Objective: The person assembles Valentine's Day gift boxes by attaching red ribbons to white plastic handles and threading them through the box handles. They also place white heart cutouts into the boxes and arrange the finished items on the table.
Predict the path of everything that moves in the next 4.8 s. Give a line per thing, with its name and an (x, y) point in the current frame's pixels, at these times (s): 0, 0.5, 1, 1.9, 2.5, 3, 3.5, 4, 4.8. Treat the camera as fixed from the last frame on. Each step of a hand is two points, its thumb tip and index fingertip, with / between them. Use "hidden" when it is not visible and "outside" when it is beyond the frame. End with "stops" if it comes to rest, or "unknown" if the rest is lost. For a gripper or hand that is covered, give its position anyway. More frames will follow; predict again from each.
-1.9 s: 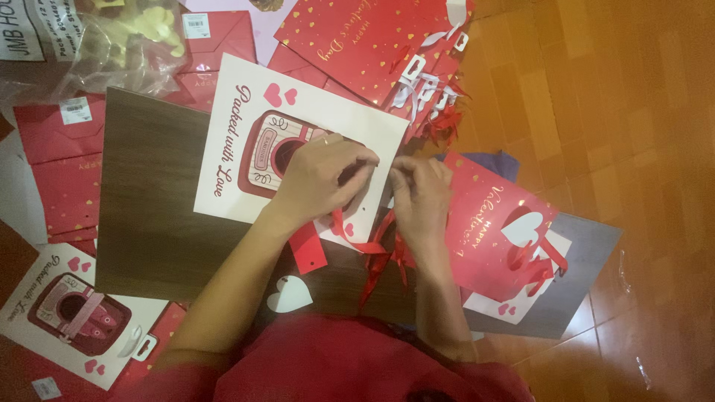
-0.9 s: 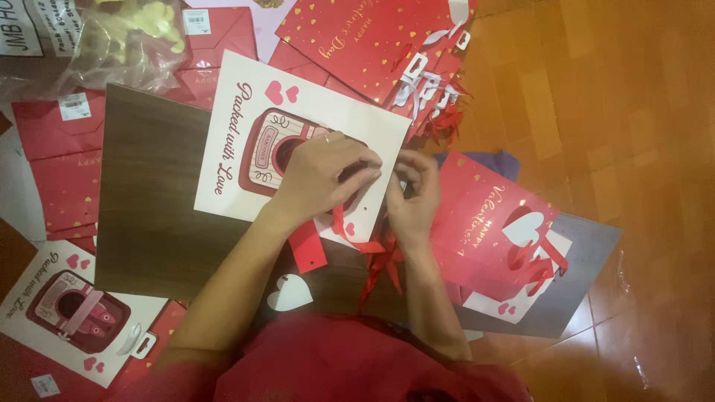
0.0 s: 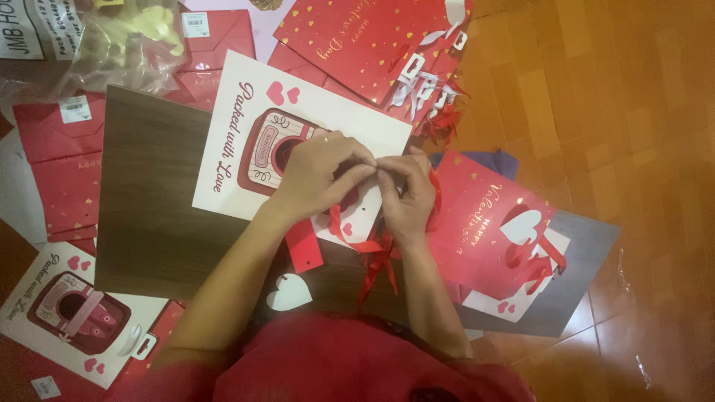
red satin ribbon: (435, 192) (433, 195) (406, 181) (429, 171) (428, 171) (429, 169) (429, 170) (428, 172) (385, 168)
left hand: (369, 171)/(366, 162) (365, 165)/(373, 149) (368, 164)/(381, 161) (357, 160)/(375, 144) (363, 165)/(375, 152) (359, 160)/(375, 143) (363, 167)/(377, 148) (358, 160)/(370, 141) (378, 198)/(386, 150)
right hand: (378, 170)/(381, 166) (394, 168)/(397, 167) (443, 203)/(461, 197) (378, 168)/(378, 159) (379, 168)/(382, 162) (380, 168)/(380, 164) (379, 166)/(383, 161) (372, 181)/(373, 166) (385, 175)/(409, 151)

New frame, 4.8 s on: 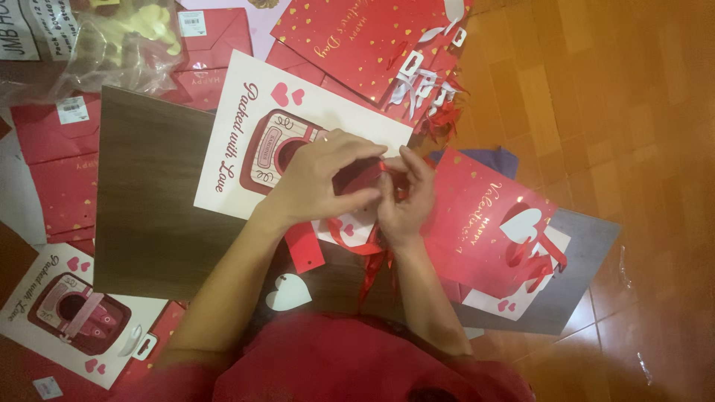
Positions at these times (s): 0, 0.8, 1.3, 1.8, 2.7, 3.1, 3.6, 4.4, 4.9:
dark red heart tag: (357, 176) (346, 181) (348, 186) (345, 182) (372, 142) (371, 155) (360, 183) (359, 214) (357, 216)
red satin ribbon: (383, 168) (380, 180) (383, 176) (381, 175) (394, 170) (387, 179) (393, 185) (404, 180) (396, 179)
left hand: (375, 197)/(383, 150) (360, 169)/(373, 155) (356, 163)/(369, 157) (359, 164)/(371, 150) (374, 187)/(377, 180) (356, 165)/(379, 140) (376, 187)/(389, 163) (377, 191)/(385, 167) (367, 192)/(378, 165)
right hand: (383, 174)/(406, 151) (386, 182)/(381, 165) (371, 170)/(384, 163) (367, 175)/(377, 170) (389, 181)/(386, 177) (400, 191)/(395, 190) (411, 172)/(423, 154) (382, 210)/(389, 207) (370, 211)/(373, 200)

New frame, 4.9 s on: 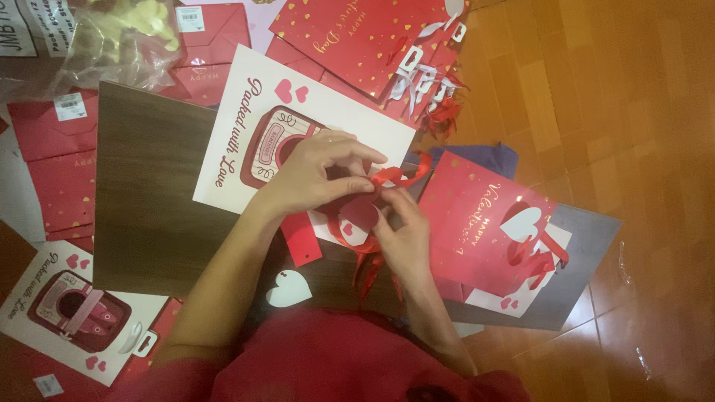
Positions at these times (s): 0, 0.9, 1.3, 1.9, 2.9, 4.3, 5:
dark red heart tag: (357, 213) (356, 185) (356, 202) hidden hidden (348, 182) (357, 200)
red satin ribbon: (397, 176) (412, 177) (413, 179) (373, 177) (358, 172) (373, 167) (377, 164)
left hand: (368, 190)/(379, 162) (371, 178)/(379, 171) (379, 226)/(392, 198) (355, 213)/(360, 203) (357, 211)/(352, 207) (342, 142)/(351, 133) (381, 172)/(366, 160)
right hand: (370, 209)/(374, 197) (369, 237)/(367, 225) (395, 208)/(398, 200) (389, 213)/(390, 205) (379, 212)/(368, 200) (452, 201)/(442, 200) (415, 188)/(407, 170)

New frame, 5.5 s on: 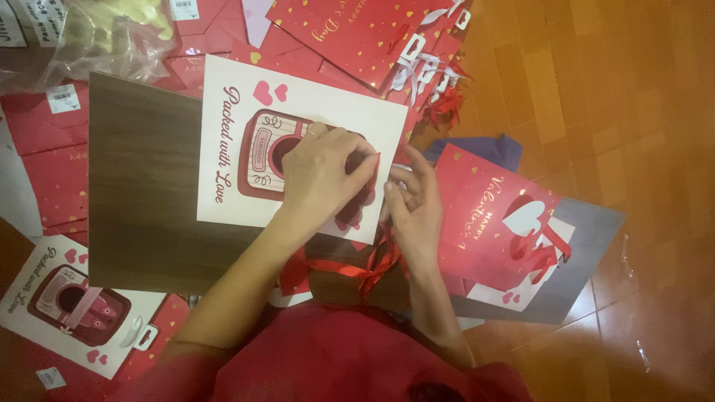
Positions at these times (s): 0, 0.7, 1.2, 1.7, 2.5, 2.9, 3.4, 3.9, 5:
white 'Packed with Love' gift bag: (299, 155) (406, 163) (489, 202) (515, 194) stops
dark red heart tag: (353, 200) (447, 229) (526, 240) (540, 234) stops
red satin ribbon: (374, 164) (487, 195) (553, 212) (566, 208) stops
red Valentine's gift bag with gold hearts: hidden (256, 123) (314, 146) (301, 133) (300, 125) (304, 129) (304, 129) (304, 129) (298, 123)
red satin ribbon: hidden hidden hidden (386, 248) (381, 242) (408, 176) (419, 174) (401, 170) (401, 248)
left hand: (374, 158)/(368, 157) (330, 162)/(337, 153) (355, 164)/(363, 154) (381, 187)/(396, 142) (381, 193)/(387, 137) (388, 186)/(393, 164) (379, 179)/(385, 163) (384, 176)/(389, 154) (359, 196)/(372, 138)
right hand: (389, 185)/(408, 150) (494, 203)/(495, 197) (597, 234)/(609, 218) (400, 204)/(410, 173) (389, 238)/(385, 232) (419, 181)/(423, 172) (436, 179)/(443, 168) (397, 176)/(400, 169) (390, 165)/(394, 160)

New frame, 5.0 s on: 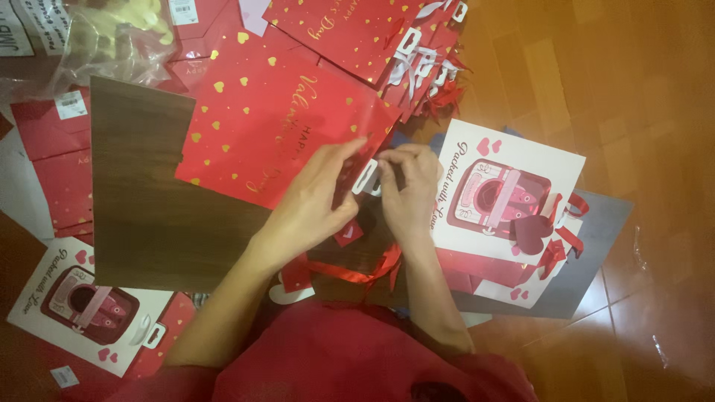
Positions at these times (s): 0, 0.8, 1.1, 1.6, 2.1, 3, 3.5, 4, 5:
red satin ribbon: (393, 248) hidden hidden hidden hidden hidden (418, 203) (419, 203) hidden
red rectangular gift tag with white back: (349, 232) (349, 232) (349, 232) (349, 232) (349, 232) (349, 232) (349, 232) (337, 193) (319, 131)
left hand: (349, 197)/(360, 138) (358, 204)/(360, 148) (357, 205)/(361, 149) (351, 174)/(361, 144) (352, 174)/(359, 137) (358, 155)/(358, 144) (347, 148)/(346, 144) (340, 247)/(360, 230) (323, 190)/(330, 178)
right hand: (382, 165)/(386, 159) (378, 160)/(382, 156) (379, 160)/(381, 156) (376, 158)/(380, 154) (376, 155)/(380, 151) (383, 157)/(380, 151) (357, 160)/(363, 145) (359, 151)/(365, 145) (366, 150)/(370, 145)

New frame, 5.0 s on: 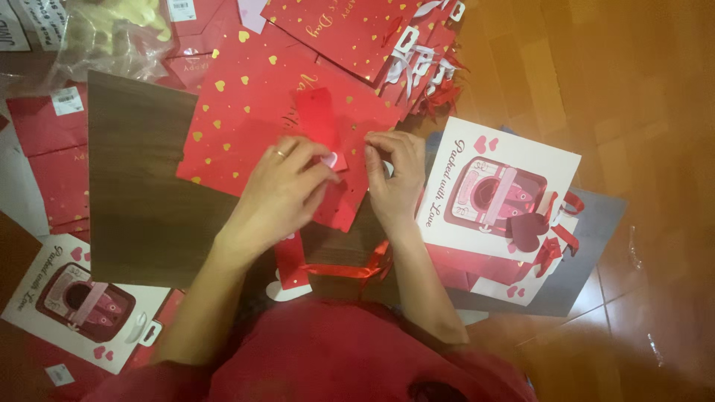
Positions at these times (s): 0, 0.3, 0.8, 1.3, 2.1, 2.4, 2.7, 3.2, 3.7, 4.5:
red satin ribbon: hidden hidden hidden hidden (416, 204) (413, 206) (412, 207) hidden hidden (347, 187)
red rectangular gift tag with white back: (320, 126) (321, 123) (334, 146) (354, 146) (355, 135) (352, 136) (352, 137) (356, 133) (326, 126) (320, 154)
left hand: (322, 186)/(330, 174) (338, 147)/(302, 93) (319, 150)/(334, 111) (343, 136)/(361, 111) (339, 135)/(354, 120) (339, 136)/(353, 122) (345, 136)/(356, 124) (352, 123)/(354, 102) (349, 165)/(348, 154) (311, 225)/(303, 219)
right hand: (366, 147)/(370, 141) (366, 148)/(368, 141) (371, 147)/(372, 139) (368, 150)/(370, 145) (365, 160)/(358, 154) (362, 163)/(356, 157) (354, 169)/(349, 164) (358, 162)/(357, 153) (363, 154)/(362, 151) (363, 158)/(363, 154)

